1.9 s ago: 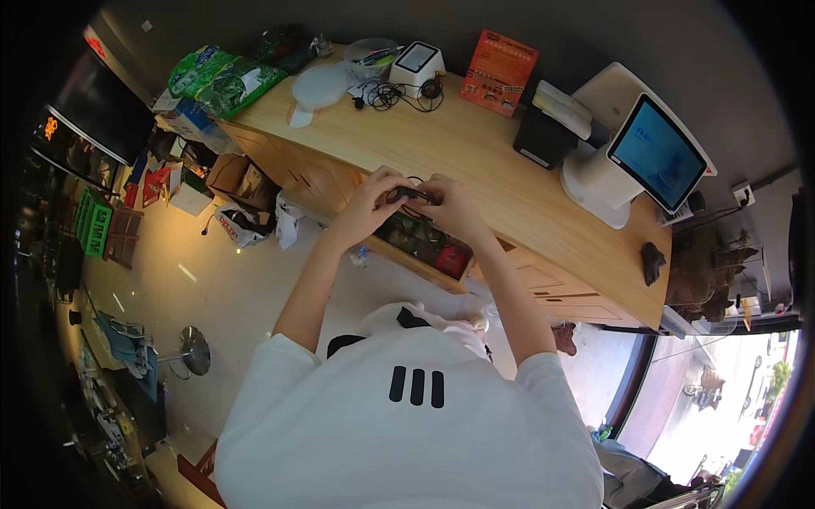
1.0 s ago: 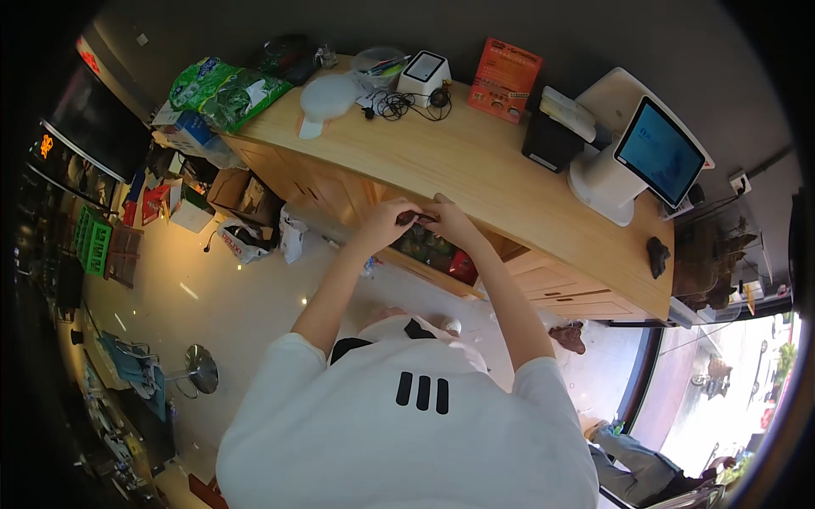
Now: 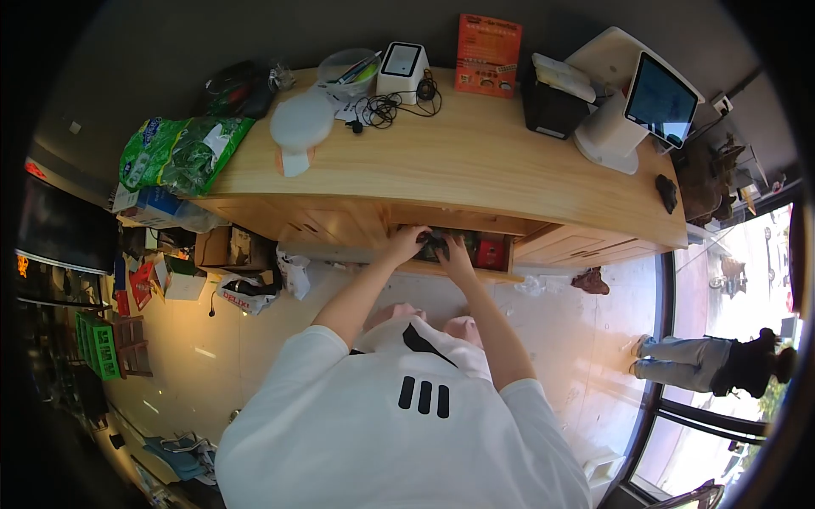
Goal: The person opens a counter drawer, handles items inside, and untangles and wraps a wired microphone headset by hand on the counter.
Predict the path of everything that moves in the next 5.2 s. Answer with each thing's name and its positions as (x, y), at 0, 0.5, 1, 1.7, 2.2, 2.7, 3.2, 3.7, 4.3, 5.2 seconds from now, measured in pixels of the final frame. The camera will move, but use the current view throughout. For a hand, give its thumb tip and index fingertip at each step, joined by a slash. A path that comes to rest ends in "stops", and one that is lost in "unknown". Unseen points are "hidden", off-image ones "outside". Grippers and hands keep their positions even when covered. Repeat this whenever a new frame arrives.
black wired microphone with long thin cord: (392, 106) (392, 106) (392, 106) (392, 106) (392, 106) (394, 107) (425, 140) (434, 145) (549, 167) (543, 170)
left hand: (424, 242)/(427, 232) (420, 259)/(418, 245) (424, 264)/(422, 253) (430, 274)/(430, 265) (390, 165)/(383, 144) (428, 125)/(431, 107) (459, 171)/(465, 163) (461, 171)/(464, 158) (569, 190)/(572, 179) (510, 172)/(510, 165)
right hand: (437, 253)/(441, 232) (430, 263)/(433, 246) (444, 261)/(453, 247) (450, 273)/(456, 262) (412, 178)/(415, 153) (434, 175)/(437, 153) (477, 177)/(477, 151) (480, 172)/(478, 161) (595, 201)/(598, 196) (602, 173)/(604, 170)

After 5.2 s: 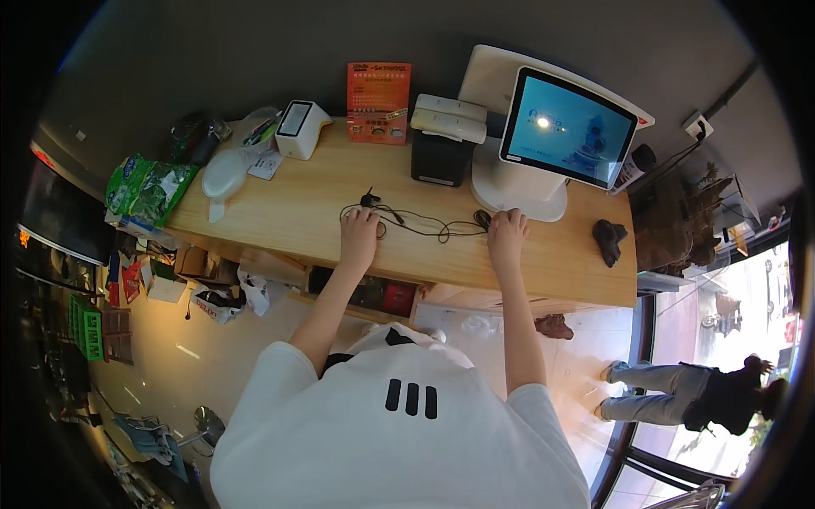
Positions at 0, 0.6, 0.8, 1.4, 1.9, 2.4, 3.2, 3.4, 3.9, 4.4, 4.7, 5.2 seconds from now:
black wired microphone with long thin cord: (420, 223) (409, 217) (395, 216) (385, 209) (379, 210) (370, 225) (346, 218) (333, 219) (328, 217) (334, 211) (343, 217) (346, 211)
left hand: (374, 227)/(376, 220) (400, 222)/(399, 206) (439, 233)/(432, 219) (412, 212)/(409, 203) (361, 209)/(357, 201) (350, 209)/(350, 201) (292, 216)/(290, 212) (295, 208)/(296, 205) (282, 203)/(282, 199) (267, 206)/(268, 204) (297, 209)/(297, 207) (278, 208)/(279, 207)
right hand: (493, 224)/(496, 221) (484, 221)/(485, 220) (465, 219)/(464, 217) (431, 229)/(430, 217) (414, 219)/(409, 215) (373, 244)/(378, 229) (376, 237)/(378, 227) (385, 240)/(385, 219) (330, 238)/(328, 232) (362, 226)/(348, 242) (384, 223)/(386, 226) (378, 215)/(383, 216)

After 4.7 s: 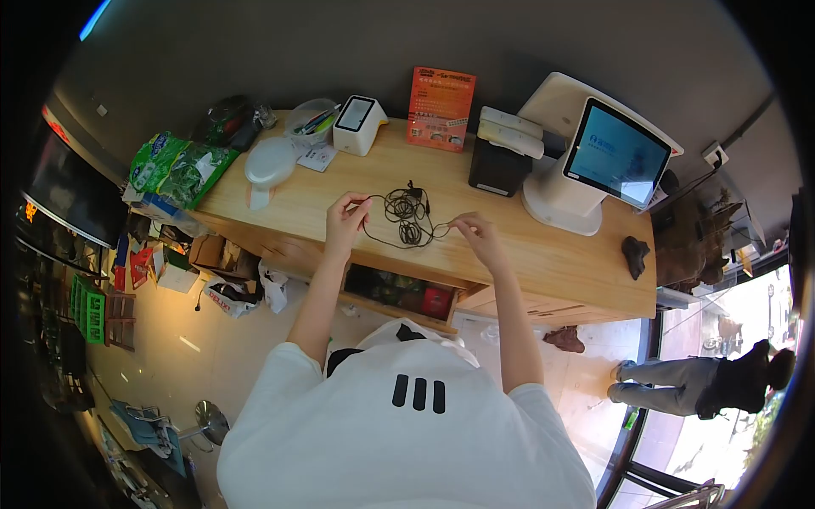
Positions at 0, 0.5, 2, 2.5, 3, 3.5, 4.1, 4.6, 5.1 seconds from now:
black wired microphone with long thin cord: (409, 215) (410, 210) (461, 203) (456, 203) (458, 213) (462, 206) (469, 201) (464, 206) (459, 201)
left hand: (370, 201)/(370, 200) (348, 199)/(349, 198) (386, 173)/(387, 173) (355, 198)/(356, 192) (446, 220)/(449, 205) (390, 179)/(387, 179) (420, 212)/(429, 191) (470, 213)/(473, 205) (421, 189)/(420, 186)
right hand: (455, 224)/(453, 227) (445, 216)/(448, 218) (548, 217)/(548, 214) (559, 233)/(565, 223) (478, 228)/(478, 215) (524, 224)/(524, 220) (510, 225)/(512, 212) (488, 226)/(492, 223) (499, 208)/(500, 208)

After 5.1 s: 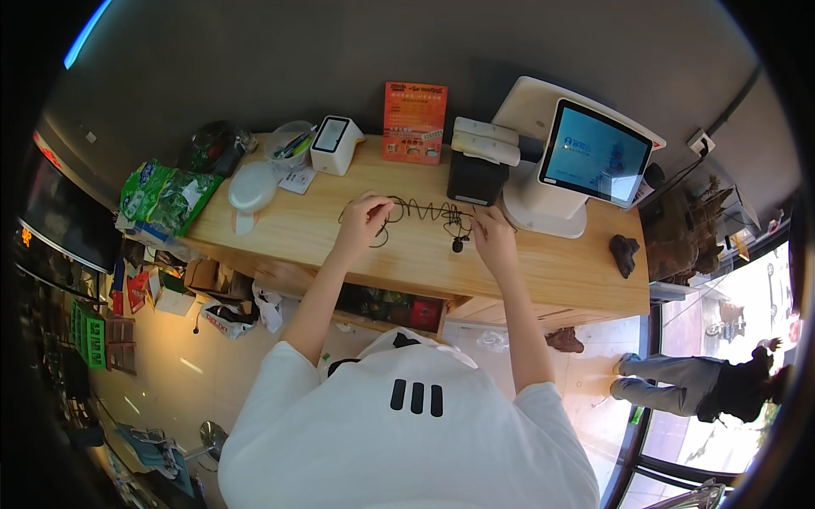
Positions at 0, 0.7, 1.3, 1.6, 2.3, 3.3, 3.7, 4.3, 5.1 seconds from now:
black wired microphone with long thin cord: (433, 216) (435, 221) (433, 218) (412, 215) (408, 217) (413, 222) (429, 224) (435, 223) (416, 221)
left hand: (394, 208)/(393, 205) (444, 227)/(437, 215) (415, 202)/(412, 207) (353, 184)/(353, 189) (357, 193)/(341, 185) (251, 166)/(249, 163) (367, 206)/(357, 192) (453, 215)/(456, 222) (400, 217)/(375, 204)
right hand: (475, 220)/(476, 220) (464, 198)/(460, 198) (432, 248)/(435, 244) (454, 244)/(456, 241) (496, 222)/(496, 220) (547, 226)/(546, 227) (519, 224)/(518, 224) (527, 218)/(525, 217) (502, 213)/(493, 208)

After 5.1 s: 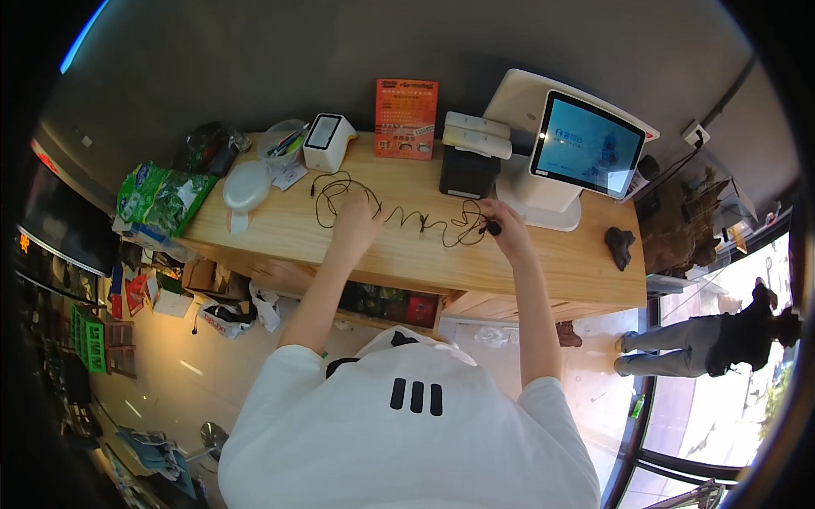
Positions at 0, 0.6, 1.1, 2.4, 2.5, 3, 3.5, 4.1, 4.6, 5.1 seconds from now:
black wired microphone with long thin cord: (407, 215) (390, 212) (393, 220) (383, 210) (382, 212) (378, 214) (387, 217) (388, 215) (382, 216) (393, 220)
left hand: (391, 211)/(366, 200) (370, 174)/(381, 178) (392, 185)/(390, 184) (432, 228)/(434, 228) (449, 241)/(449, 239) (440, 226)/(435, 229) (454, 251)/(449, 253) (436, 230)/(435, 230) (435, 234)/(431, 232) (430, 230)/(429, 232)
right hand: (493, 206)/(485, 201) (540, 215)/(537, 203) (478, 251)/(470, 264) (477, 199)/(464, 189) (478, 199)/(473, 183) (452, 241)/(441, 254) (507, 199)/(498, 186) (489, 208)/(469, 197) (446, 240)/(432, 243) (469, 225)/(444, 212)

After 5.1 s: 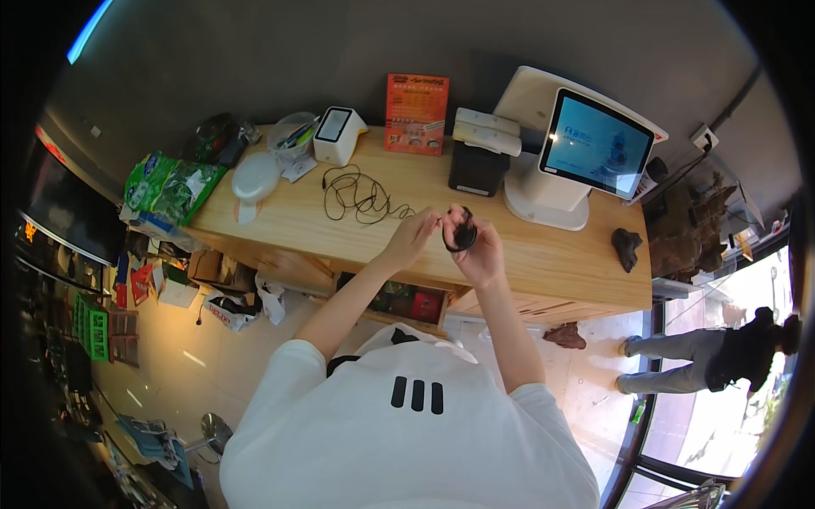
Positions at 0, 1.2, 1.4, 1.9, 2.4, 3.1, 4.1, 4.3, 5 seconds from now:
black wired microphone with long thin cord: (401, 213) (400, 221) (397, 223) (419, 233) (409, 238) (407, 241) (409, 263) (420, 230) (398, 261)
left hand: (438, 224)/(437, 226) (437, 263)/(438, 255) (437, 248)/(436, 231) (432, 239)/(424, 235) (424, 253)/(412, 240) (425, 251)/(437, 241) (401, 232)/(406, 222) (413, 253)/(413, 247) (393, 257)/(389, 246)
right hand: (478, 220)/(453, 206) (483, 202)/(466, 189) (447, 219)/(444, 237) (457, 238)/(433, 243) (432, 228)/(430, 246) (416, 215)/(414, 232) (409, 252)/(404, 273) (443, 214)/(417, 207) (396, 256)/(397, 268)

